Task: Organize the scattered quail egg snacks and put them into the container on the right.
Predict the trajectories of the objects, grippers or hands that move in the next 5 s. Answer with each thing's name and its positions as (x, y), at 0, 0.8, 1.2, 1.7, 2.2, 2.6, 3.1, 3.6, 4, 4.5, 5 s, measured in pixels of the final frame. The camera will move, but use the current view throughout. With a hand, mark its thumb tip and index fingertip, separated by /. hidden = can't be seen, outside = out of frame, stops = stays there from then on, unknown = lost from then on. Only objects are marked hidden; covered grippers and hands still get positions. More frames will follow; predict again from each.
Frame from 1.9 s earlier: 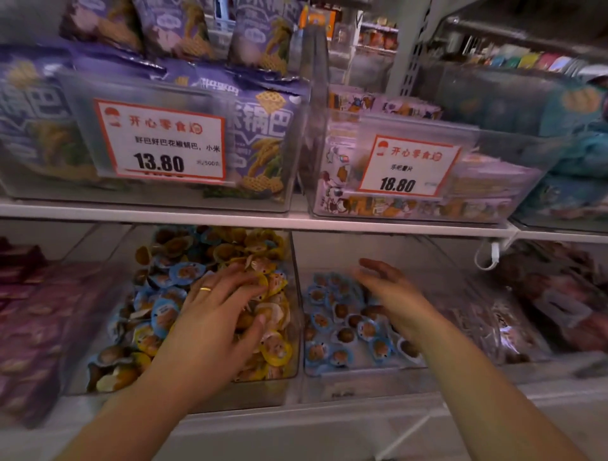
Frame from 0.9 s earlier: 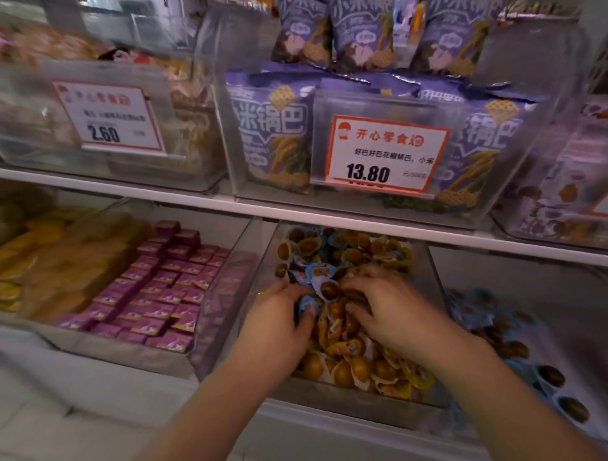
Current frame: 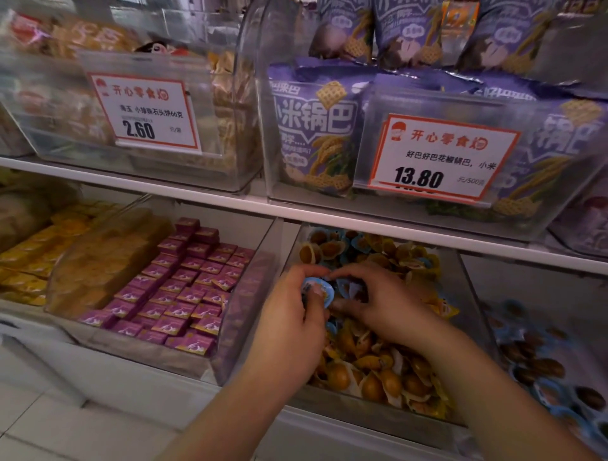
blue quail egg snack: (318, 291) (478, 329) hidden hidden hidden hidden hidden hidden hidden hidden hidden
bunch of blue quail egg snacks: (349, 290) (543, 403) hidden hidden hidden hidden hidden hidden hidden hidden hidden
bunch of blue quail egg snacks: hidden hidden hidden (326, 293) (310, 297) (306, 284) (331, 270) (381, 272) (413, 331) (427, 335) (406, 351)
left hand: (317, 284)/(329, 273) (474, 343)/(451, 292) (438, 340)/(445, 322) (299, 298)/(310, 275) (272, 287)/(287, 267) (281, 286)/(294, 271) (281, 284)/(300, 273) (357, 288)/(349, 245) (367, 301)/(389, 290) (384, 424)/(376, 365) (377, 329)/(392, 316)
right hand: (332, 300)/(327, 271) (479, 298)/(469, 301) (597, 317)/(570, 325) (448, 312)/(429, 298) (305, 325)/(297, 267) (292, 304)/(297, 259) (305, 286)/(307, 273) (379, 277)/(376, 254) (412, 297)/(394, 297) (409, 300)/(397, 299) (389, 302)/(373, 314)

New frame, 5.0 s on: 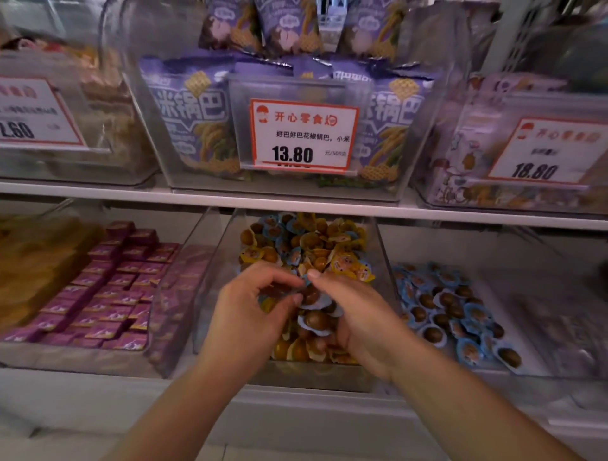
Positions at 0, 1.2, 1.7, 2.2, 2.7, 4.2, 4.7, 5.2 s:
bunch of blue quail egg snacks: hidden hidden (243, 282) (259, 247) (220, 260) (189, 281) (315, 301) (442, 273)
left hand: (298, 298)/(304, 283) (208, 280)/(223, 265) (188, 285)/(206, 272) (189, 277)/(204, 265) (198, 240)/(234, 248) (180, 252)/(190, 251) (331, 286)/(324, 246) (343, 290)/(346, 277)
right hand: (303, 272)/(295, 286) (389, 251)/(369, 242) (239, 300)/(238, 269) (270, 236)/(269, 239) (214, 288)/(206, 284) (248, 262)/(247, 244) (314, 255)/(286, 261) (435, 250)/(431, 253)

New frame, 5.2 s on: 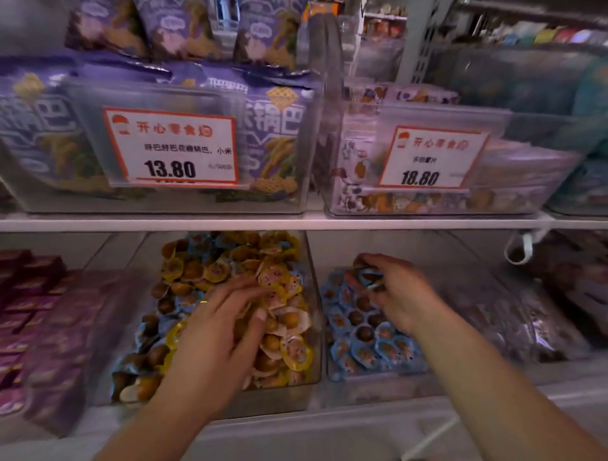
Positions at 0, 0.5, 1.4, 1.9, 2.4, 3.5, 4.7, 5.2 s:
bunch of blue quail egg snacks: hidden hidden (205, 249) (187, 272) (208, 282) (230, 304) (245, 298) (263, 305)
blue quail egg snack: hidden hidden hidden hidden hidden hidden (185, 306) (193, 294)
left hand: (264, 308)/(270, 293) (145, 306)/(164, 289) (124, 326)/(141, 293) (141, 323)/(154, 295) (143, 317)/(160, 292) (211, 324)/(219, 298) (189, 308)/(186, 287) (192, 286)/(192, 272)
right hand: (361, 255)/(356, 259) (305, 250)/(291, 248) (193, 273)/(195, 246) (178, 298)/(165, 272) (203, 296)/(188, 282) (218, 359)/(216, 321) (229, 307)/(226, 299) (258, 280)/(242, 281)

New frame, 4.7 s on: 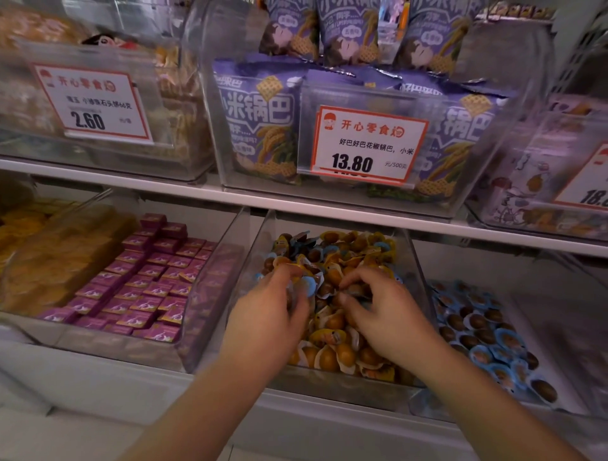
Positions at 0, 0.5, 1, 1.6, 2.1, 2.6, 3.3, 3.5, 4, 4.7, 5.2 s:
bunch of blue quail egg snacks: (355, 290) (375, 300) (360, 306) (337, 315) (487, 298) hidden hidden hidden hidden hidden hidden
blue quail egg snack: (304, 286) (313, 276) (260, 293) (316, 275) hidden hidden hidden hidden hidden hidden hidden
bunch of blue quail egg snacks: hidden hidden hidden hidden hidden hidden hidden hidden (243, 297) (275, 297) (280, 298)
left hand: (309, 288)/(306, 269) (315, 269)/(312, 256) (260, 261)/(279, 263) (305, 255)/(318, 240) (445, 321)/(436, 266) (365, 335)/(362, 307) (261, 288)/(271, 278) (247, 306)/(252, 280) (264, 274)/(273, 259) (266, 280)/(278, 271) (275, 280)/(286, 271)
right hand: (338, 295)/(338, 287) (373, 275)/(357, 273) (290, 317)/(300, 293) (334, 275)/(302, 280) (475, 283)/(466, 274) (487, 271)/(473, 263) (322, 283)/(317, 245) (292, 290)/(295, 251) (322, 262)/(322, 256) (307, 254)/(295, 238) (312, 264)/(308, 258)

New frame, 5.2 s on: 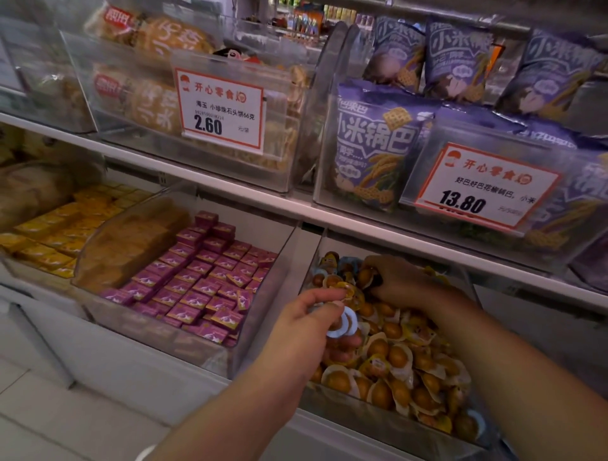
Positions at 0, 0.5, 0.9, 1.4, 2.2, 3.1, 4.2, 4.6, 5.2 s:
bunch of blue quail egg snacks: (341, 321) (352, 307) (385, 312) (492, 343) hidden hidden hidden hidden hidden
bunch of blue quail egg snacks: hidden hidden hidden hidden hidden (392, 309) (307, 291) (315, 293) (360, 305)
bunch of blue quail egg snacks: hidden hidden hidden hidden hidden hidden (350, 275) (356, 276) (402, 305)
left hand: (338, 302)/(350, 294) (363, 300)/(369, 285) (400, 308)/(399, 285) (488, 369)/(469, 295) (433, 369)/(436, 347) (334, 322)/(329, 300) (327, 287)/(327, 274) (334, 288)/(334, 270) (368, 313)/(385, 290)
right hand: (361, 289)/(359, 282) (393, 313)/(394, 300) (425, 322)/(400, 321) (472, 321)/(457, 305) (503, 338)/(489, 325) (393, 295)/(395, 282) (342, 294)/(336, 266) (340, 294)/(338, 272) (413, 297)/(403, 290)

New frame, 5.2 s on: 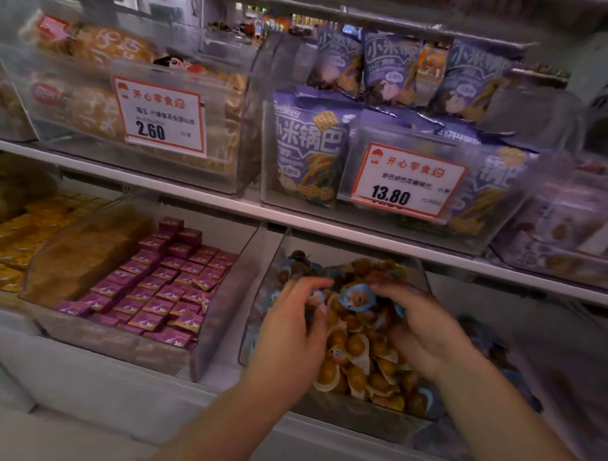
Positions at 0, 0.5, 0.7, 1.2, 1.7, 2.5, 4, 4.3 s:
bunch of blue quail egg snacks: (315, 298) (353, 327) (352, 337) (429, 374) hidden hidden hidden hidden
bunch of blue quail egg snacks: (358, 297) (427, 299) (423, 321) (431, 386) hidden hidden hidden hidden
left hand: (323, 306)/(337, 282) (363, 350)/(359, 314) (361, 349)/(361, 325) (448, 360)/(415, 282) (415, 362)/(411, 318) outside (335, 352)/(337, 338) (271, 317)/(285, 293)
right hand: (367, 288)/(360, 282) (386, 285)/(387, 284) (379, 308)/(380, 310) (405, 320)/(374, 322) (541, 345)/(531, 362) outside (539, 364)/(533, 357) (357, 311)/(345, 292)

